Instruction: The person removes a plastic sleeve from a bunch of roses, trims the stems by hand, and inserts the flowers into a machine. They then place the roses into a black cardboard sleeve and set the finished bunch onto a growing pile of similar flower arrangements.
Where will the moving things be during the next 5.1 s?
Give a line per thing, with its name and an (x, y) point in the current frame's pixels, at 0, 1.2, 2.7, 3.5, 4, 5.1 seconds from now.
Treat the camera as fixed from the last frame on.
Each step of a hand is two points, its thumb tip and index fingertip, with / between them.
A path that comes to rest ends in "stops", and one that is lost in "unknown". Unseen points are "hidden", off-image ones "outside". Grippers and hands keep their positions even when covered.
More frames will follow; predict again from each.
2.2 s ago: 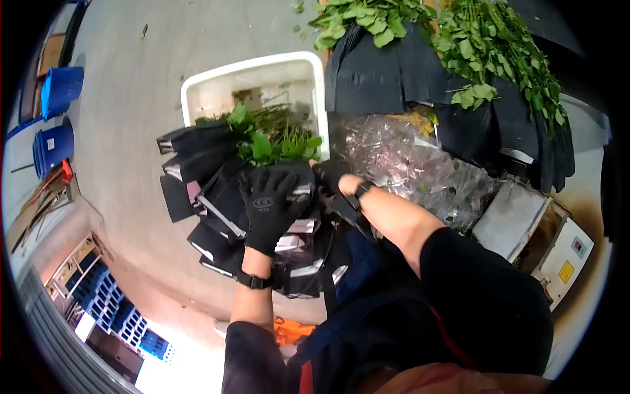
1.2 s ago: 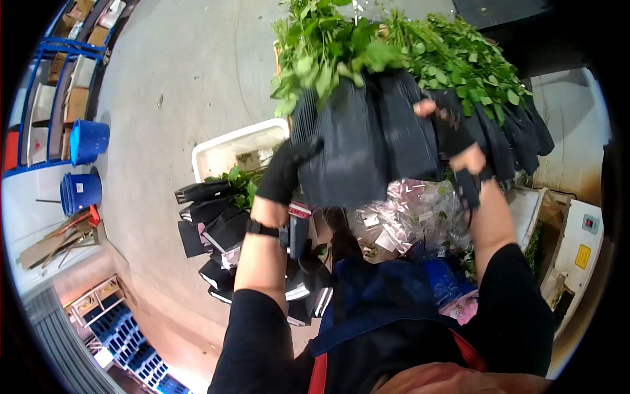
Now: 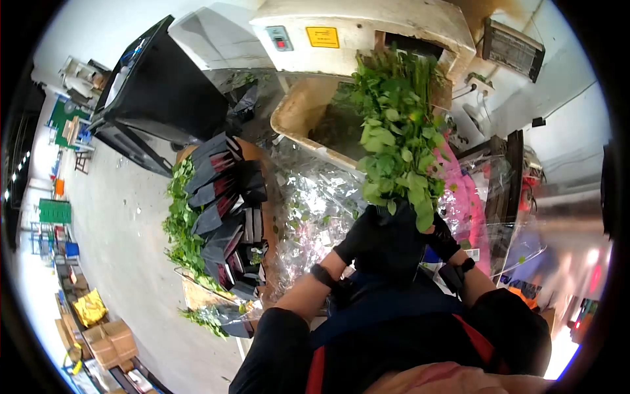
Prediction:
rose bunch in black cardboard wrap: (397, 182) (382, 174) (253, 267) (265, 371) (249, 367) (267, 350)
left hand: (391, 229)/(385, 204) (360, 194)/(365, 178) (249, 312)/(241, 301) (285, 381)/(277, 381) (236, 359)/(233, 355) (268, 347)/(271, 347)
right hand: (425, 223)/(420, 209) (399, 196)/(400, 185) (292, 263)/(286, 259) (261, 356)/(260, 354) (249, 340)/(250, 337) (258, 354)/(248, 353)

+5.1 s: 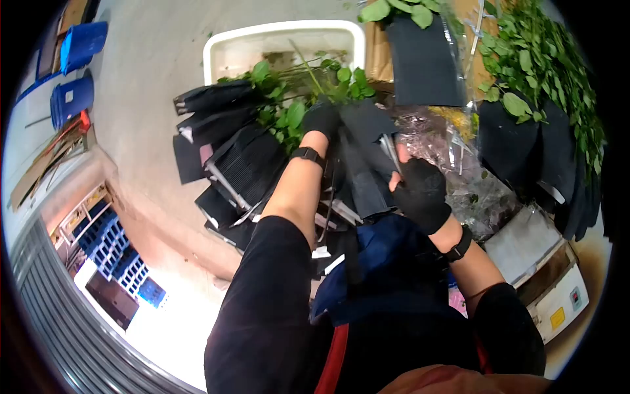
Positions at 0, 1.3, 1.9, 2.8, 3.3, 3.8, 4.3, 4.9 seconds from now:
rose bunch in black cardboard wrap: (527, 113) (552, 119) (551, 140) (577, 195) (540, 285) (482, 328) (505, 343) (503, 324)
left hand: (337, 110)/(329, 108) (560, 180)/(566, 170) (549, 181)/(554, 168) (567, 236)/(571, 231) (530, 320)/(539, 306) (480, 356)/(485, 350) (517, 344)/(519, 341) (510, 339)/(510, 336)
right hand: (397, 176)/(399, 144) (580, 191)/(584, 179) (566, 195)/(575, 181) (588, 245)/(590, 233) (528, 334)/(536, 320) (466, 341)/(468, 335) (495, 358)/(499, 352) (488, 338)/(490, 333)

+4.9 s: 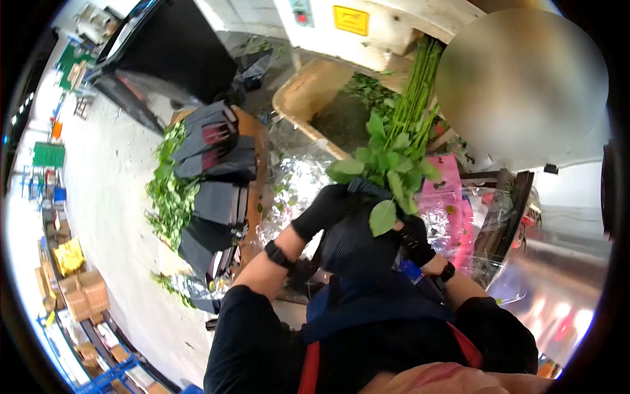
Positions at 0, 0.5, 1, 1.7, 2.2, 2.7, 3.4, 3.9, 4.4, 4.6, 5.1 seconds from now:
rose bunch in black cardboard wrap: (379, 187) (213, 272) (233, 354) (244, 342) (249, 339) (249, 362) (240, 349) stops
rose bunch in black cardboard wrap: hidden hidden hidden hidden hidden hidden hidden (201, 150) (201, 150) (196, 150) (247, 189)
left hand: (360, 201)/(364, 192) (190, 339)/(193, 327) (211, 386)/(209, 380) (229, 365)/(222, 362) (227, 354)/(222, 352) (223, 386)/(215, 379) (229, 370)/(221, 365) (185, 330)/(185, 325) (186, 267)/(190, 263) (188, 258)/(186, 253) (226, 248)/(218, 235)
right hand: (392, 222)/(391, 213) (213, 300)/(203, 285) (221, 358)/(219, 352) (183, 254)/(181, 241) (179, 284)/(174, 276) (224, 366)/(223, 359) (220, 362)/(217, 360) (180, 258)/(189, 251) (175, 182)/(166, 170) (177, 186)/(173, 173) (204, 250)/(209, 223)

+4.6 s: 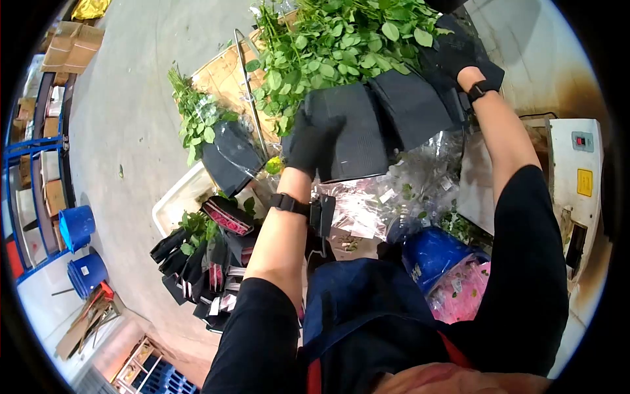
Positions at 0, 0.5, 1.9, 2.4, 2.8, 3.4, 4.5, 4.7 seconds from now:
rose bunch in black cardboard wrap: (433, 44) (491, 165) (495, 283) (533, 275) (555, 252) (488, 254) (180, 260) (191, 254)
left hand: (339, 122)/(327, 108) (466, 203)/(476, 183) (511, 285)/(505, 282) (548, 288)/(552, 283) (572, 260)/(572, 255) (507, 274)/(513, 257) (157, 273)/(159, 265) (177, 260)/(180, 251)
right hand: (431, 52)/(441, 40) (548, 245)/(542, 209) (499, 317)/(495, 313) (548, 301)/(545, 293) (559, 277)/(554, 273) (504, 301)/(496, 289) (377, 250)/(379, 240) (408, 248)/(411, 242)

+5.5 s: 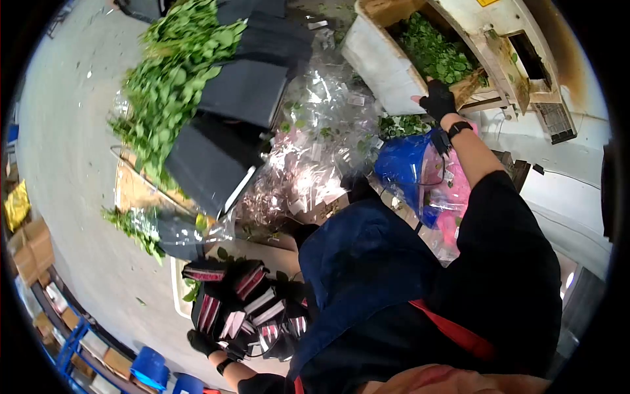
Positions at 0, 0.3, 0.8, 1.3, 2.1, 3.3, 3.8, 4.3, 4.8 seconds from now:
stained white plastic tub: (413, 54) (426, 58) (433, 52) stops
rose bunch in black cardboard wrap: (192, 123) (192, 123) (192, 123) (203, 119) (390, 109) (468, 146) (468, 134) (505, 129) (507, 92)
left hand: (192, 329)/(191, 328) (188, 256)/(172, 251) (198, 171)/(183, 171) (177, 162)/(186, 168) (379, 146)/(382, 118) (512, 144)/(513, 108) (490, 121)/(507, 98) (538, 122)/(538, 103) (530, 77)/(529, 69)
right hand: (418, 96)/(428, 77) (446, 115)/(442, 101) (356, 65)/(351, 58) (226, 71)/(224, 73) (454, 151)/(432, 125) (510, 163)/(502, 151) (516, 148)/(510, 136) (533, 143)/(527, 134) (533, 95)/(531, 90)

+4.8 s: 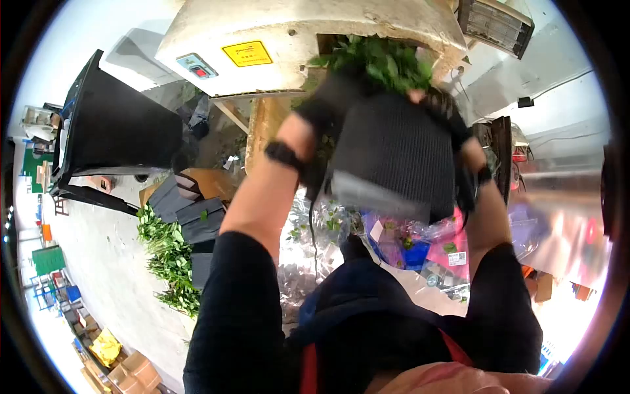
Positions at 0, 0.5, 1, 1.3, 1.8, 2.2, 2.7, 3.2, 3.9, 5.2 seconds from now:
rose bunch in black cardboard wrap: (392, 108) (325, 191) (216, 316) (220, 344) (260, 376) (273, 382) (267, 382) (267, 382) (267, 382) hidden
rose bunch in black cardboard wrap: (205, 352) (205, 352) (205, 352) (205, 352) (205, 352) (205, 352) (205, 352) (213, 352) (199, 358) (415, 235)
clear plastic sleeve: (228, 343) (228, 343) (228, 343) (228, 343) (228, 343) (228, 343) (228, 341) (255, 333) hidden hidden
left hand: (376, 91)/(374, 71) (293, 207)/(297, 177) (206, 374)/(191, 371) outside outside outside (227, 387)/(225, 387) (229, 345)/(229, 344) (219, 364)/(219, 358) (415, 264)/(417, 256)
right hand: (410, 97)/(410, 83) (330, 212)/(332, 197) (217, 295)/(215, 293) (213, 331)/(213, 326) (252, 390)/(254, 387) (254, 390)/(257, 387) (224, 348)/(217, 341) (254, 342)/(254, 336) (201, 349)/(196, 339) (434, 249)/(434, 227)

